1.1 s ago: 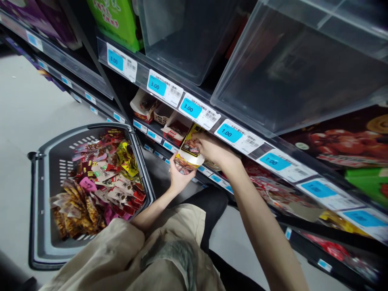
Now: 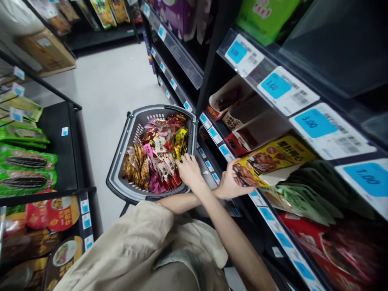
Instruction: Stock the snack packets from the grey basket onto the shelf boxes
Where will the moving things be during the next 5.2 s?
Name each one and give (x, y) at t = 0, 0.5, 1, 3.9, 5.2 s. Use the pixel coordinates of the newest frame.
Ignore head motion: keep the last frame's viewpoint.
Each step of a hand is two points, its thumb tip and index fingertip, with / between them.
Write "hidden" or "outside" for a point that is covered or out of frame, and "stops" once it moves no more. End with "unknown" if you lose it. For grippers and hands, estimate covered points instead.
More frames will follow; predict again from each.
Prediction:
yellow cardboard display box: (264, 168) (261, 169) (248, 167) (236, 147) hidden
yellow snack packet: hidden (181, 157) (219, 225) outside (285, 286)
left hand: (256, 191)/(239, 160) (255, 191)/(240, 161) (249, 184)/(239, 162) (233, 168)/(229, 144) unknown
right hand: (181, 166)/(178, 164) (181, 160)/(178, 161) (251, 214)/(254, 214) outside outside

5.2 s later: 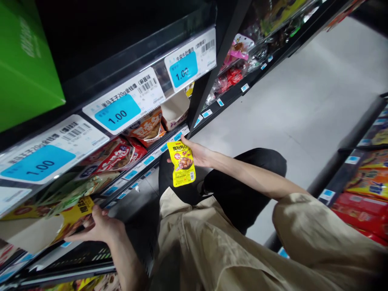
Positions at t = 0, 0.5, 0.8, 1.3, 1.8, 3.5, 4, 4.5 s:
yellow cardboard display box: hidden (56, 224) (60, 224) (71, 217) (77, 212) (79, 199) (83, 196) (78, 199)
yellow snack packet: (181, 162) (175, 176) (178, 179) (168, 191) outside (30, 228) stops
right hand: (176, 136)/(172, 149) (172, 178)/(164, 175) (171, 177)/(166, 178) (157, 189)/(153, 178) (2, 274)/(6, 269) outside (105, 280)/(104, 277) (99, 282)/(107, 271)

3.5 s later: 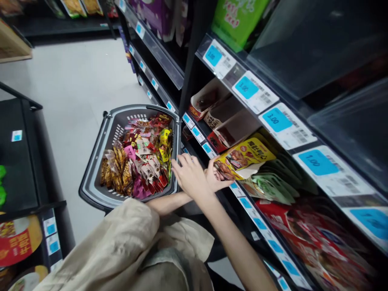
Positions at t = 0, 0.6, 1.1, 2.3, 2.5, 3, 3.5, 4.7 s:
yellow cardboard display box: (239, 165) (238, 165) (240, 165) (237, 163) (234, 161) (223, 159) (221, 152) (220, 147)
yellow snack packet: hidden hidden (165, 151) (200, 205) (235, 244) (259, 249) (279, 264) (282, 266)
left hand: (234, 183)/(219, 157) (233, 184)/(217, 157) (232, 187)/(218, 158) (237, 193)/(223, 171) (233, 187)/(219, 169) (229, 180)/(214, 165) (224, 175)/(211, 151) (219, 172)/(209, 149)
right hand: (173, 169)/(173, 162) (164, 166)/(162, 162) (164, 161)/(164, 163) (217, 198)/(220, 203) (250, 224)/(255, 216) (277, 261)/(270, 247) (307, 271)/(288, 258) (306, 273)/(292, 265)

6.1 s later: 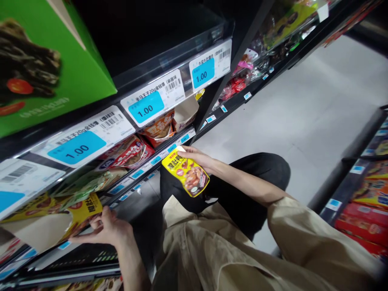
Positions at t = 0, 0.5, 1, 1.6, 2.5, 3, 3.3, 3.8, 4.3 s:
yellow cardboard display box: (61, 223) (63, 223) (83, 212) (86, 207) (85, 205) (85, 203) (83, 200) (80, 194) (82, 194)
yellow snack packet: (186, 172) (174, 169) (169, 177) (39, 217) (69, 195) (47, 217) (47, 213) stops
left hand: (108, 209)/(66, 229) (109, 207)/(69, 232) (107, 208)/(79, 230) (107, 209)/(82, 223) (109, 206)/(84, 216) (113, 204)/(85, 213) unknown
right hand: (177, 153)/(178, 154) (180, 164)/(174, 161) (165, 185)/(164, 176) (18, 241)/outside (37, 214)/(16, 204) (16, 271)/outside outside outside outside/(122, 288)

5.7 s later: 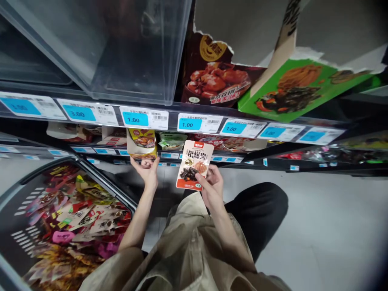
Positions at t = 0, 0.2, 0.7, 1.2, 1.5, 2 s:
yellow cardboard display box: (142, 147) (141, 147) (141, 146) (147, 146) (149, 145) (148, 138)
white and red snack packet: (195, 165) (203, 161) (221, 168) (200, 181) (175, 183) (136, 165)
left hand: (158, 158)/(130, 155) (158, 158)/(129, 154) (159, 158)/(129, 154) (159, 158)/(133, 154) (160, 158)/(135, 152) (155, 156)/(145, 151)
right hand: (196, 174)/(204, 170) (208, 174)/(208, 167) (213, 172)/(215, 182) (201, 182)/(203, 175) (173, 192)/(184, 158) (140, 170)/(146, 151)

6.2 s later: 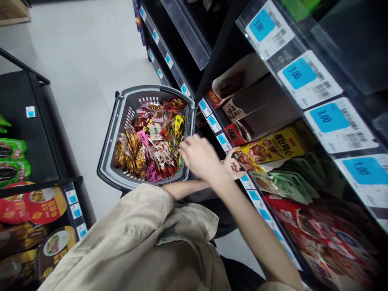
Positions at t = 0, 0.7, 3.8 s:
yellow cardboard display box: (264, 156) (265, 155) (248, 158)
white and red snack packet: hidden (179, 152) (293, 155)
left hand: (247, 174)/(237, 148) (250, 177)/(237, 147) (241, 166)/(239, 148)
right hand: (180, 150)/(180, 150) (178, 161)/(176, 165) (297, 166)/(312, 164)

